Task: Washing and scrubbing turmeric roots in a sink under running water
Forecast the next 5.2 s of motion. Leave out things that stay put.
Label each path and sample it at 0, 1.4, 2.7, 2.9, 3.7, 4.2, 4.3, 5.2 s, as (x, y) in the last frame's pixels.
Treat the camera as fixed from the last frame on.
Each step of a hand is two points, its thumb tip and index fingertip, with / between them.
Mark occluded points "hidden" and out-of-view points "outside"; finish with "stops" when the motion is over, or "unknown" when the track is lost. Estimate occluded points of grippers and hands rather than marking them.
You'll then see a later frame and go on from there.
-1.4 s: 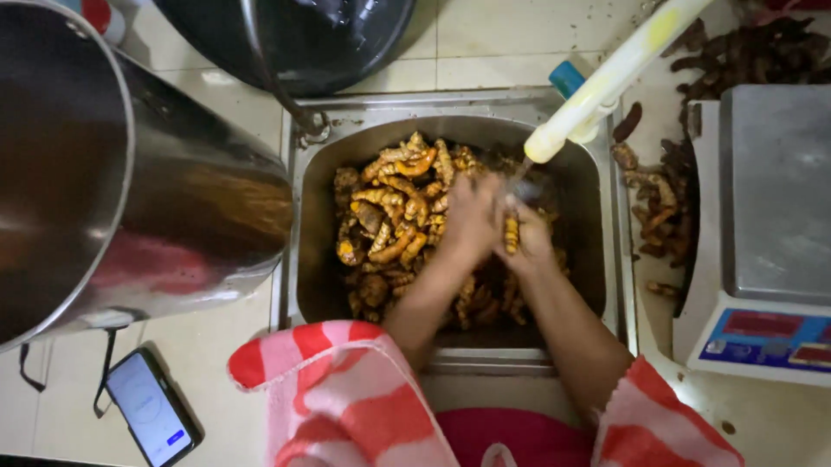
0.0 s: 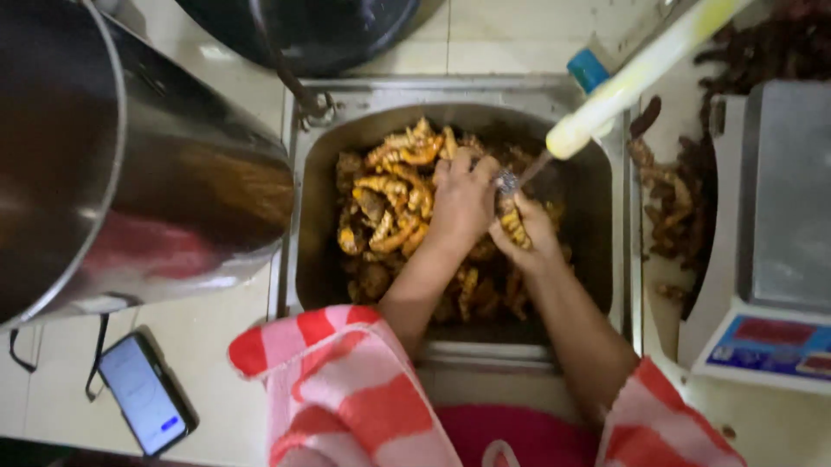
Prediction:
steel wool scrubber: (506, 183) hidden (505, 202) (512, 209) (485, 181) (466, 161) (465, 164) (488, 177)
long ridged turmeric root: (513, 224) (520, 204) (535, 204) (539, 205) (533, 211) (500, 211) (505, 206) (498, 216)
left hand: (499, 193)/(500, 173) (521, 212)/(506, 230) (487, 213)/(471, 176) (506, 225)/(504, 189) (528, 204)/(518, 189) (481, 189)/(470, 164) (476, 182)/(465, 157) (488, 198)/(484, 179)
right hand: (503, 183)/(506, 199) (569, 142)/(564, 178) (544, 193)/(531, 193) (551, 196)/(537, 197) (523, 197)/(521, 227) (526, 196)/(510, 243) (531, 192)/(507, 241) (510, 200)/(513, 254)

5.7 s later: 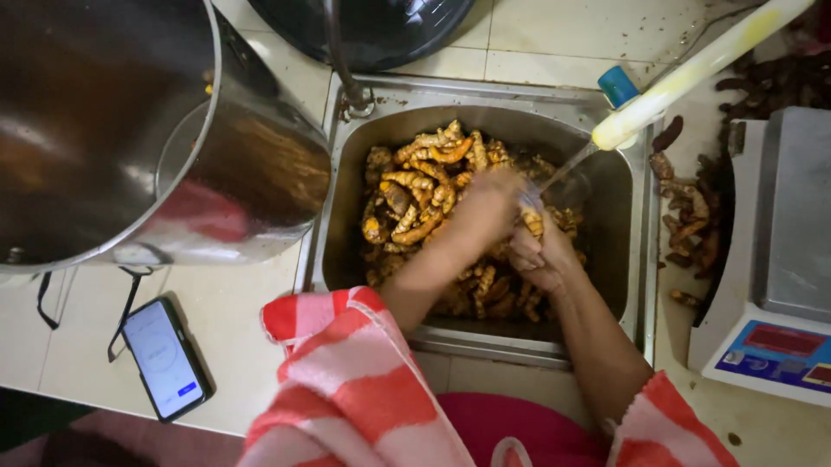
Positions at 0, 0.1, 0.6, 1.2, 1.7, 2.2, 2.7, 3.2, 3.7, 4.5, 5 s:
steel wool scrubber: (527, 195) (518, 187) (507, 172) (528, 192) (520, 190) (522, 185) (514, 162) (488, 148) (523, 171) (514, 181) (479, 142)
long ridged turmeric root: (530, 217) (527, 216) (523, 210) (537, 214) (539, 201) (540, 203) (536, 202) (532, 198) (528, 207) (519, 211) (518, 186)
left hand: (522, 217)/(524, 197) (515, 209)/(516, 190) (509, 202)/(507, 180) (509, 204)/(518, 190) (510, 199)/(520, 188) (516, 191)/(525, 178) (517, 195)/(518, 173) (488, 163)/(488, 146) (519, 184)/(523, 174) (517, 199)/(516, 184) (481, 147)/(479, 133)
right hand: (536, 197)/(532, 240) (536, 195)/(525, 231) (530, 201)/(522, 222) (541, 210)/(538, 222) (547, 201)/(538, 216) (548, 203)/(540, 215) (548, 195)/(548, 233) (545, 186)/(535, 218) (539, 196)/(529, 215) (543, 203)/(528, 193) (529, 204)/(528, 191)

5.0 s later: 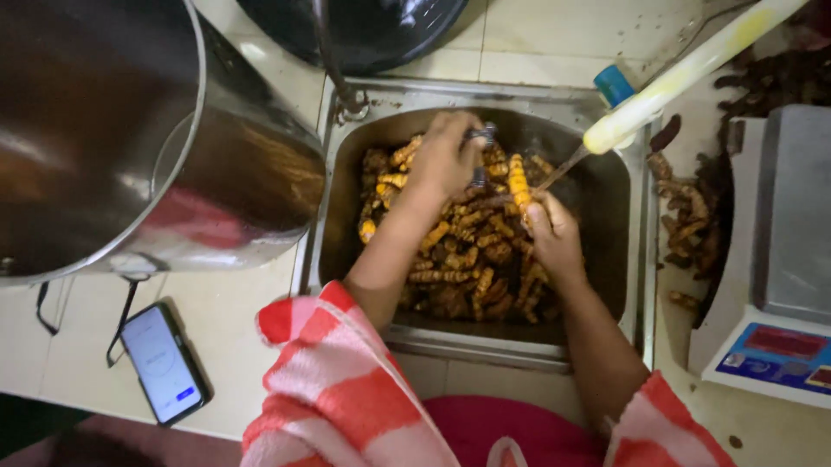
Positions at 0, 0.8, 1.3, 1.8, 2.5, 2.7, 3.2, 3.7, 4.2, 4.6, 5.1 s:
steel wool scrubber: (479, 143) (532, 208) (521, 187) (472, 141) (465, 153) (472, 155) (491, 159) (547, 163) (511, 147) (527, 161) (534, 161)
long ridged turmeric root: (519, 187) (542, 189) (534, 211) (520, 197) (521, 199) (544, 214) (533, 181) (549, 202) (543, 196) (548, 192) (540, 199)
left hand: (482, 147)/(480, 133) (523, 206)/(527, 195) (519, 200)/(519, 190) (476, 151)/(475, 139) (480, 138)/(467, 131) (525, 189)/(522, 165) (495, 133)/(489, 134) (532, 160)/(521, 155) (513, 155)/(506, 152) (531, 174)/(518, 168) (531, 175)/(530, 173)
right hand: (530, 205)/(529, 191) (529, 207)/(541, 185) (519, 211)/(529, 193) (512, 214)/(529, 195) (517, 217)/(531, 198) (521, 211)/(532, 196) (545, 204)/(542, 194) (565, 197)/(545, 201) (562, 198)/(538, 203) (570, 192)/(545, 196) (558, 200)/(538, 199)

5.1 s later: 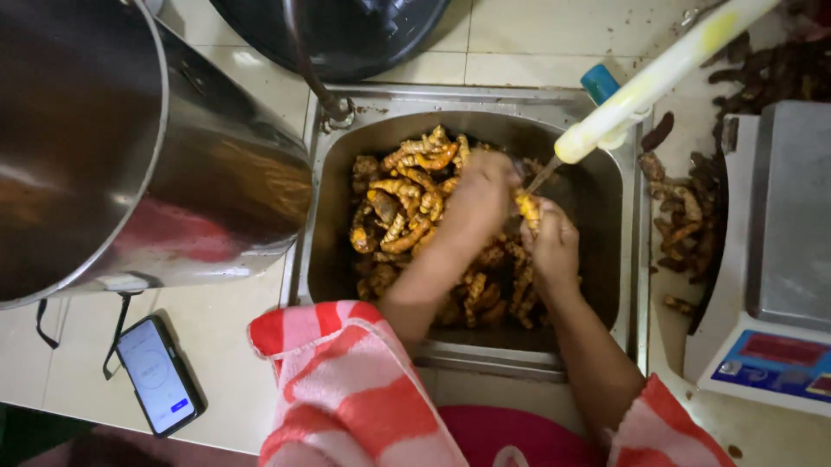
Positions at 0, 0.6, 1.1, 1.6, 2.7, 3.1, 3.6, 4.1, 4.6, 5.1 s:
steel wool scrubber: (518, 170) (497, 174) (479, 177) hidden hidden hidden hidden hidden (417, 233) (445, 219)
long ridged turmeric root: (527, 208) (525, 207) (524, 207) (523, 229) (529, 235) (535, 212) (547, 213) (544, 175) (546, 191) (498, 229)
left hand: (516, 184)/(515, 183) (537, 203)/(525, 192) (493, 181)/(482, 162) (517, 206)/(524, 192) (516, 227)/(523, 216) (544, 252)/(539, 245) (512, 234)/(511, 230) (539, 238)/(540, 225) (486, 230)/(486, 211) (494, 255)/(485, 229)
right hand: (546, 209)/(525, 207) (538, 211)/(523, 211) (550, 194)/(524, 212) (533, 206)/(519, 209) (528, 205)/(521, 199) (541, 198)/(522, 197) (563, 183)/(535, 184) (557, 174)/(534, 170) (571, 173)/(544, 171) (513, 229)/(509, 218)

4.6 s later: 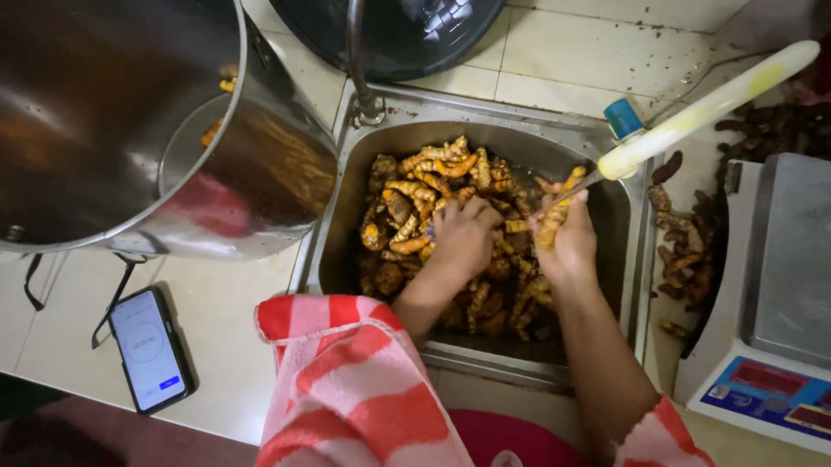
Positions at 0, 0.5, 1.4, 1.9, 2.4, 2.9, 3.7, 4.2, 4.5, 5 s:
steel wool scrubber: (432, 233) (460, 223) (460, 223) (460, 223) (460, 223) (481, 223) (558, 233) (529, 240) (529, 209) (546, 253)
long ridged turmeric root: (557, 209) (512, 238) hidden hidden hidden hidden hidden hidden hidden hidden
short orange turmeric root: hidden hidden hidden hidden hidden hidden hidden (548, 223) (547, 224) (547, 203)
left hand: (497, 238)/(500, 220) (506, 262)/(499, 237) (346, 247)/(333, 196) (463, 315)/(470, 286) (507, 267)/(511, 246) (474, 238)/(483, 215) (550, 239)/(554, 214) (532, 234)/(535, 203) (528, 218)/(526, 196) (549, 237)/(548, 224)
right hand: (583, 194)/(557, 190) (527, 239)/(522, 229) (580, 323)/(657, 287) outside/(645, 461) (534, 292)/(534, 273) (516, 238)/(513, 222) (548, 204)/(535, 200) (564, 202)/(541, 193) (561, 193)/(537, 194) (553, 196)/(540, 191)

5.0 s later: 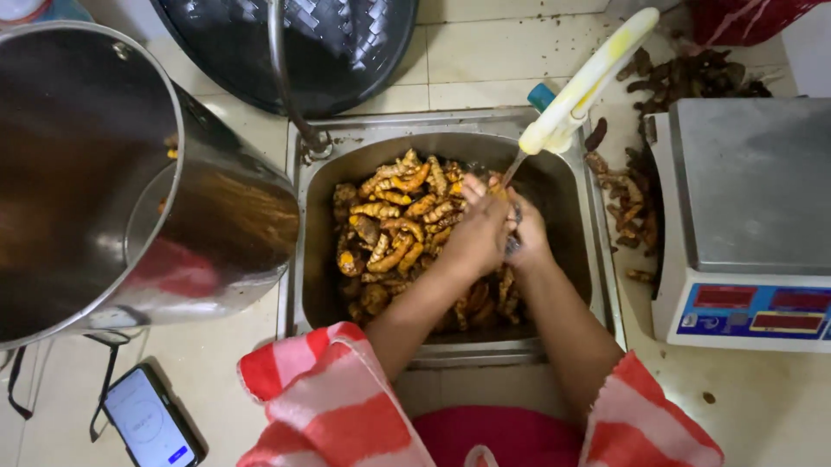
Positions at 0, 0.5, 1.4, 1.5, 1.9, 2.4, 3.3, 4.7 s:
steel wool scrubber: (512, 236) (492, 217) (489, 220) (506, 220) (513, 222) (503, 216) (487, 208) (499, 218)
left hand: (510, 221)/(506, 210) (497, 207)/(492, 202) (493, 211)/(500, 198) (503, 208)/(507, 202) (507, 210)/(514, 197) (500, 205)/(502, 197) (490, 200)/(491, 194) (492, 208)/(493, 201)
right hand: (503, 183)/(490, 182) (512, 172)/(495, 168) (515, 169)/(497, 163) (509, 169)/(491, 164) (505, 171)/(490, 170) (488, 177)/(482, 173) (507, 168)/(491, 167) (495, 185)/(487, 187)

